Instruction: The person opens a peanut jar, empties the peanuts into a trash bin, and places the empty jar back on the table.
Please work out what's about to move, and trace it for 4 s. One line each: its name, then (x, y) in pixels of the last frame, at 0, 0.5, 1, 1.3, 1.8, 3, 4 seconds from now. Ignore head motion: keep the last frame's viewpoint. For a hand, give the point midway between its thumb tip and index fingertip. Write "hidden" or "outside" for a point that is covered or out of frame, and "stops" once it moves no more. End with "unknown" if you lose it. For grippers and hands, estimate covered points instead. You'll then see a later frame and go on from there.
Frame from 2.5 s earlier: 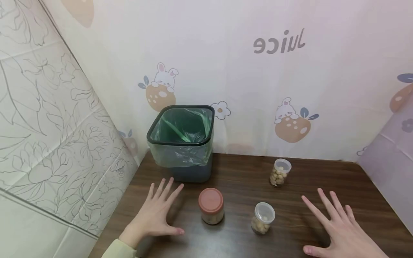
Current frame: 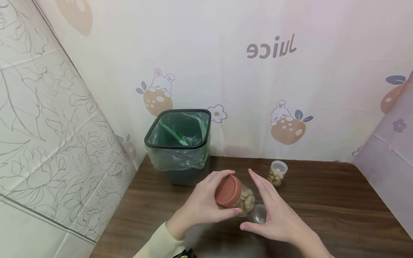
clear peanut jar: (243, 199) (249, 198) (251, 198) (251, 199) (251, 197) (254, 197) (255, 189)
reddish-brown jar lid: (228, 191) (233, 191) (234, 191) (233, 192) (234, 189) (235, 190) (236, 182)
left hand: (245, 193) (251, 192) (252, 192) (250, 195) (246, 190) (246, 190) (247, 179)
right hand: (252, 201) (249, 196) (250, 196) (250, 197) (250, 196) (251, 197) (254, 189)

